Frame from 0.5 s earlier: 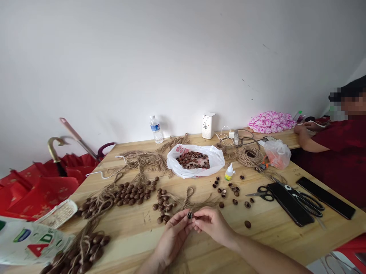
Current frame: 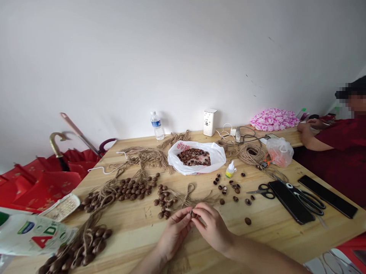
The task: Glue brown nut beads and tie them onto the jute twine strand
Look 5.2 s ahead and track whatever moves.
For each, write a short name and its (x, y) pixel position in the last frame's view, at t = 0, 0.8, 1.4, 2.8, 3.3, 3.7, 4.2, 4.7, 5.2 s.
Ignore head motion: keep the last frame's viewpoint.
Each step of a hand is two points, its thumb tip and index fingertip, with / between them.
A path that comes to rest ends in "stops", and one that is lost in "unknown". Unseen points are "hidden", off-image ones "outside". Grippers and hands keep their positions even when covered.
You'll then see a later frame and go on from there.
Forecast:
left hand: (190, 215)/(192, 209) (192, 220)/(195, 211) (193, 220)/(194, 210) (188, 212)/(194, 208) (191, 217)/(194, 210) (193, 222)/(195, 209) (193, 223)/(196, 210) (194, 224)/(197, 212) (184, 211)/(189, 209)
right hand: (197, 217)/(191, 215) (197, 220)/(191, 218) (197, 219)/(194, 216) (196, 218)/(193, 217) (198, 212)/(194, 214) (196, 219)/(195, 215) (195, 220)/(194, 219) (194, 220)/(195, 222) (196, 215)/(190, 216)

